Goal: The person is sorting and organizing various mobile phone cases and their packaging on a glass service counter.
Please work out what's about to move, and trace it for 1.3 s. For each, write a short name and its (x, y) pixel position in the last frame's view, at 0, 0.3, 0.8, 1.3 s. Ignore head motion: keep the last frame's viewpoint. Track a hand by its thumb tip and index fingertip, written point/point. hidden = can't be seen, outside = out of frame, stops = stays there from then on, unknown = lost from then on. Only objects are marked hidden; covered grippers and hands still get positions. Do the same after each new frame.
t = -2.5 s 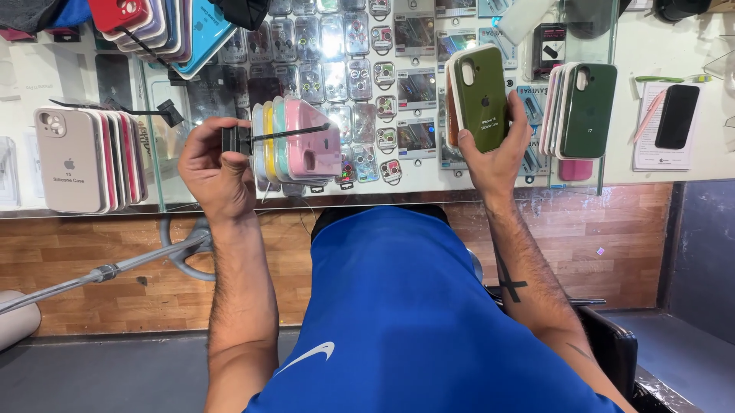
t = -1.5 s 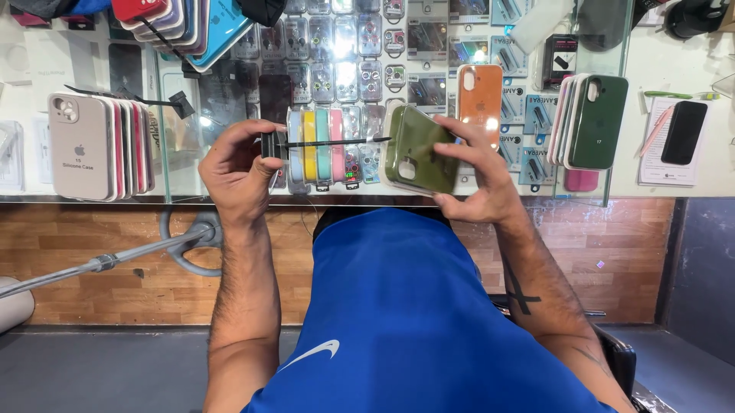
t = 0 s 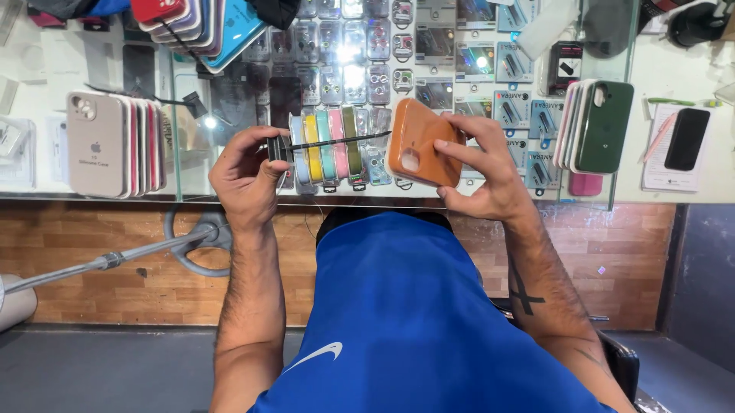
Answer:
black display hook with pastel phone cases: (315, 147) (297, 161) (217, 222) (177, 363)
olive green phone case: (353, 146) (336, 157) (253, 209) (196, 341)
orange phone case: (426, 145) (378, 157) (264, 206) outside
left hand: (285, 158)/(271, 130) (270, 177)/(257, 148) (191, 246)/(172, 216) (156, 401)/(140, 372)
right hand: (434, 188)/(435, 144) (400, 194)/(395, 150) (316, 217)/(295, 171) (241, 308)/(213, 276)

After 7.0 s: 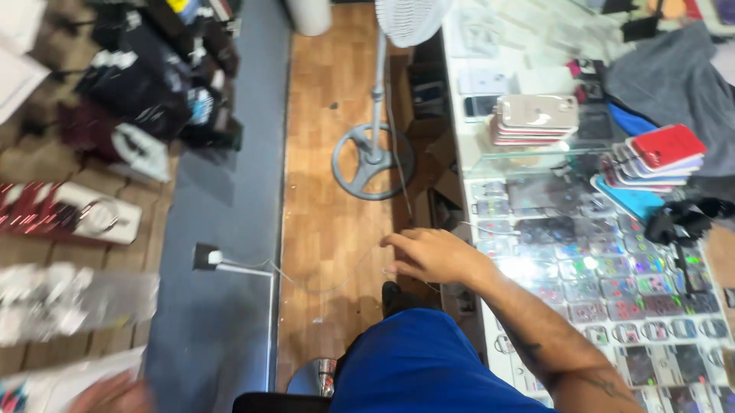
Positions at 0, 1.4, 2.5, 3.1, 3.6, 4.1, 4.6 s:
beige silicone phone case: (540, 111) (540, 111) (552, 210) (622, 306) (633, 253) (613, 228) (628, 227)
left hand: (101, 404)/(110, 381) (545, 106)/(548, 82) (545, 209)/(526, 194) (595, 296)/(574, 261) (580, 238)/(597, 226) (561, 229)/(582, 226) (560, 229)/(582, 229)
right hand: (389, 268)/(385, 245) (464, 298)/(478, 296) (526, 361)/(531, 350) (572, 327)/(592, 326) (566, 275)/(586, 275) (543, 263)/(553, 277) (566, 263)/(564, 276)

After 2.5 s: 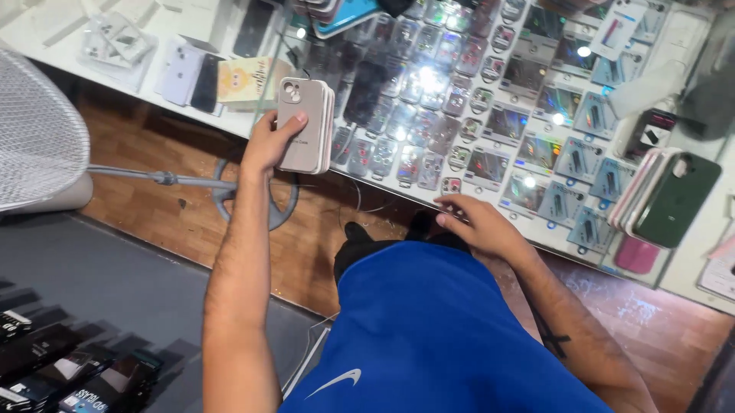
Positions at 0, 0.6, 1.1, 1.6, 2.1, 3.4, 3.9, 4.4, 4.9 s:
beige silicone phone case: (300, 124) (402, 134) (345, 109) (321, 105) (313, 109) (368, 124) (360, 100) stops
hot pink phone case: hidden hidden hidden hidden hidden (363, 124) (367, 124) (392, 99) (472, 161)
left hand: (309, 114)/(294, 114) (405, 123)/(376, 108) (345, 104)/(345, 72) (334, 111)/(344, 81) (335, 110)/(346, 84) (336, 111)/(346, 87) (337, 109)/(349, 87) (341, 106)/(348, 83) (350, 112)/(347, 84)
right hand: (438, 218)/(437, 199) (421, 165)/(436, 135) (375, 138)/(389, 110) (362, 144)/(385, 134) (361, 135)/(380, 135) (400, 145)/(409, 149) (369, 145)/(379, 149) (390, 131)/(397, 123) (475, 179)/(480, 181)

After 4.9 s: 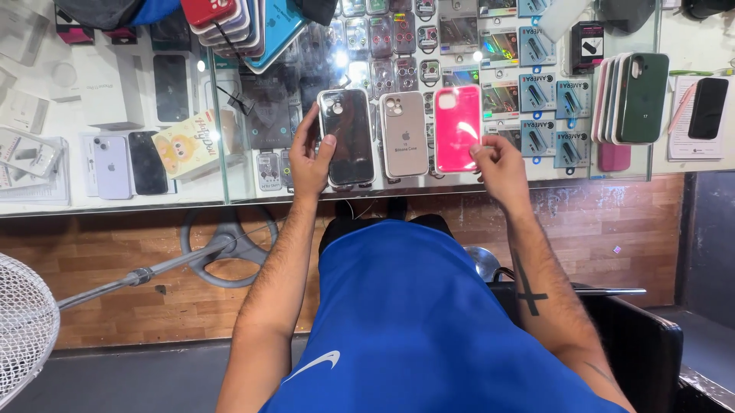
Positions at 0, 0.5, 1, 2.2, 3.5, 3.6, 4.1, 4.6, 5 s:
hot pink phone case: (457, 130) (442, 136) (438, 125) (403, 126) stops
dark brown phone case: (347, 137) (348, 139) (346, 139) (348, 137) (494, 89) (498, 106) (473, 126) (457, 127) (447, 128)
dark green phone case: hidden hidden hidden hidden (349, 135) (348, 136) (345, 136) (329, 135) (316, 135)
left hand: (334, 133)/(317, 106) (336, 134)/(319, 109) (334, 134)/(318, 107) (331, 132)/(319, 107) (322, 128)/(322, 108) (321, 128)/(321, 107) (333, 131)/(320, 108) (315, 131)/(303, 107) (299, 129)/(286, 107)
right hand: (473, 147)/(476, 146) (451, 154)/(463, 143) (397, 178)/(395, 152) (364, 164)/(376, 151) (512, 119)/(512, 116) (518, 133)/(520, 130) (494, 144)/(500, 137) (473, 149)/(479, 137) (455, 142)/(468, 127)

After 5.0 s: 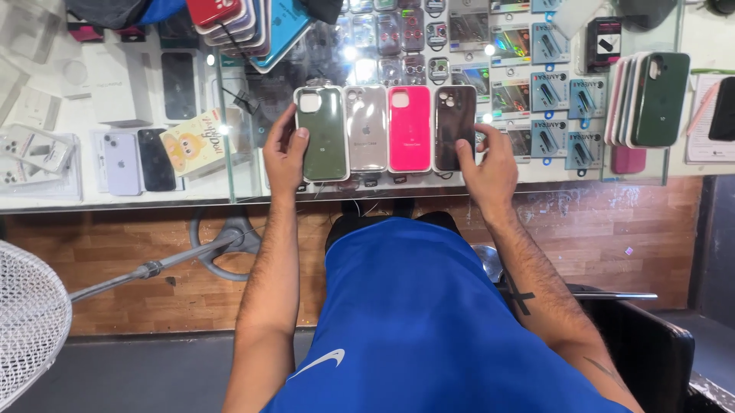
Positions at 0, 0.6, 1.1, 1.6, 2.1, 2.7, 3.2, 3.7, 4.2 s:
dark green phone case: (322, 134) (321, 135) (320, 132) (335, 96) (534, 100) (504, 127) stops
hot pink phone case with lens cutouts: hidden hidden hidden (309, 145) (324, 131) (324, 132) stops
right hand: (462, 143)/(476, 128) (339, 159)/(350, 148) (344, 157)/(349, 149) (368, 144)/(368, 122) (558, 129)/(555, 117) (529, 146)/(530, 140) (530, 136)/(538, 124) (362, 152)/(367, 138) (349, 151)/(351, 141)

